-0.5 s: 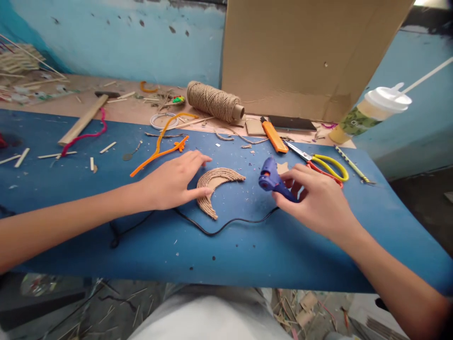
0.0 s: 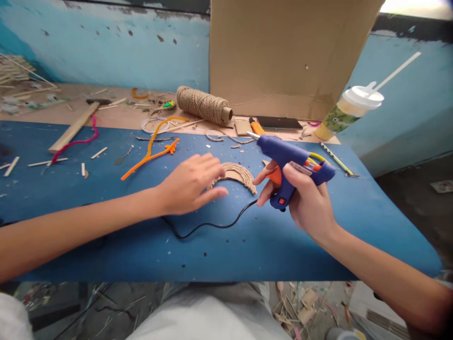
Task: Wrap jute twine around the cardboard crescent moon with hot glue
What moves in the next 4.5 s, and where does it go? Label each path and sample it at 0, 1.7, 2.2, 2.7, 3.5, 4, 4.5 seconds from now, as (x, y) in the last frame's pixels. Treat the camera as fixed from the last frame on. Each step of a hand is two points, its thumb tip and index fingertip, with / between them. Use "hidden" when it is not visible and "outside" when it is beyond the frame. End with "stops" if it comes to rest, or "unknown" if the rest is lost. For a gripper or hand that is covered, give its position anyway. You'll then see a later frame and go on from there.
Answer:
blue hot glue gun: (292, 165) (296, 141) (290, 143) (282, 149) (275, 154) (272, 157) (269, 159)
spool of jute twine: (204, 106) (204, 106) (204, 106) (204, 106) (182, 84) (185, 108) (186, 106)
right hand: (275, 164)/(269, 174) (273, 153)/(276, 157) (270, 155)/(274, 161) (264, 160)/(269, 165) (262, 164)/(266, 170) (261, 167)/(265, 171) (260, 168)/(265, 173)

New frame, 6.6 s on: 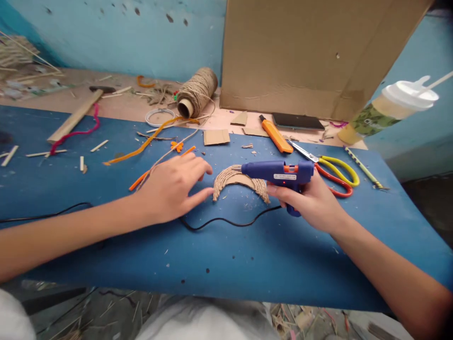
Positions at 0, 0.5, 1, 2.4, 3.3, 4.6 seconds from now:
blue hot glue gun: (282, 175) (277, 186) stops
loose strand of jute twine: (166, 155) (179, 159) stops
left hand: (210, 185)/(205, 176) (205, 203)/(223, 189) (202, 204)/(223, 195) (206, 199)/(222, 194) stops
right hand: (262, 187)/(273, 194) (262, 195)/(271, 202) (263, 199)/(272, 205) (264, 200)/(273, 205) (262, 203)/(272, 205) (260, 198)/(266, 203)

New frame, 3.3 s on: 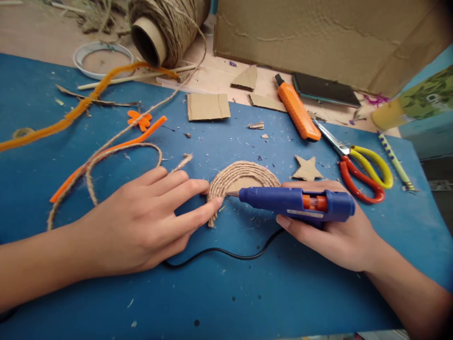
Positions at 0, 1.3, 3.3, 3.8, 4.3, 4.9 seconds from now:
blue hot glue gun: (300, 204) (302, 202) hidden hidden hidden (311, 193)
right hand: (276, 218)/(292, 225) (273, 212)/(283, 220) unknown

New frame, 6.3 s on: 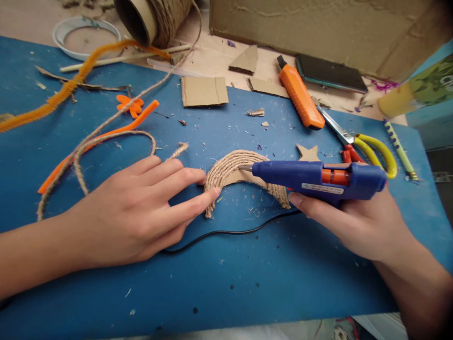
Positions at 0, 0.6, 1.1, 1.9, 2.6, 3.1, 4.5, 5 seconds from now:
blue hot glue gun: (320, 179) (324, 179) (379, 172) (320, 200) (321, 227) stops
loose strand of jute twine: (140, 132) (140, 132) (140, 132) (115, 197) (228, 119) (231, 116) (213, 121) (212, 120)
left hand: (190, 208)/(215, 195) (190, 208)/(214, 195) (191, 209)/(216, 196) (189, 291)/(207, 280) (218, 132)/(202, 105) (217, 166)/(211, 163) (216, 186)/(216, 193) (215, 184)/(221, 190)
right hand: (290, 195)/(309, 207) (293, 193)/(314, 210) (308, 188)/(318, 191) (312, 208)/(333, 205) unknown

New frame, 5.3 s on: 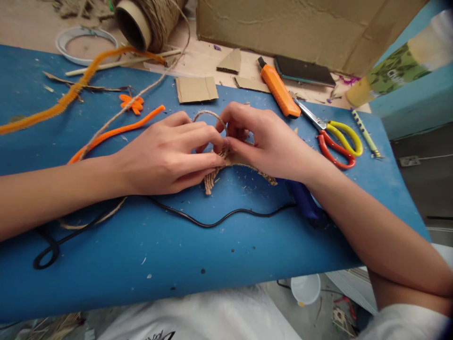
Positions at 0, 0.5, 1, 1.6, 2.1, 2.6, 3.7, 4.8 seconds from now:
loose strand of jute twine: (207, 112) (226, 122) (228, 128) (229, 130) (229, 128) (228, 130) (231, 127) (224, 127)
left hand: (211, 165)/(224, 164) (211, 165)/(221, 166) (212, 163)/(226, 160) (212, 165)/(225, 161) (210, 163)/(224, 161) (215, 165)/(217, 168) (213, 163)/(222, 164) (213, 167)/(213, 171)
right hand: (226, 141)/(222, 139) (232, 147)/(244, 148) (233, 151)/(244, 152) (231, 151)/(247, 154) (240, 142)/(240, 142) (243, 155)/(230, 153) (257, 147)/(244, 150) (248, 167)/(222, 159)

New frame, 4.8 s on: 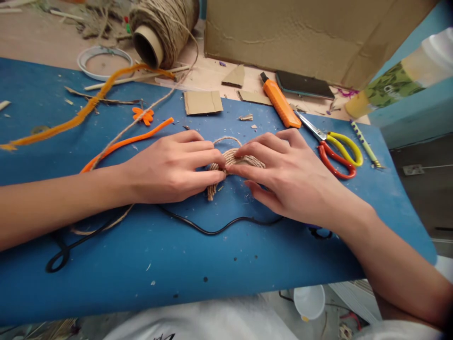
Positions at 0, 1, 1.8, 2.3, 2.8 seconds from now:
blue hot glue gun: hidden (313, 188) (292, 166) (289, 171) (285, 170)
twine-covered cardboard crescent moon: (237, 161) (242, 165) (225, 170) stops
left hand: (217, 176)/(216, 179) (214, 173)/(228, 165) (210, 189)/(220, 173) (205, 190)/(218, 180) (207, 188)/(219, 180)
right hand: (250, 176)/(225, 168) (304, 200)/(320, 195) (270, 180)/(276, 189) (266, 186)/(275, 195) (261, 185)/(283, 202)

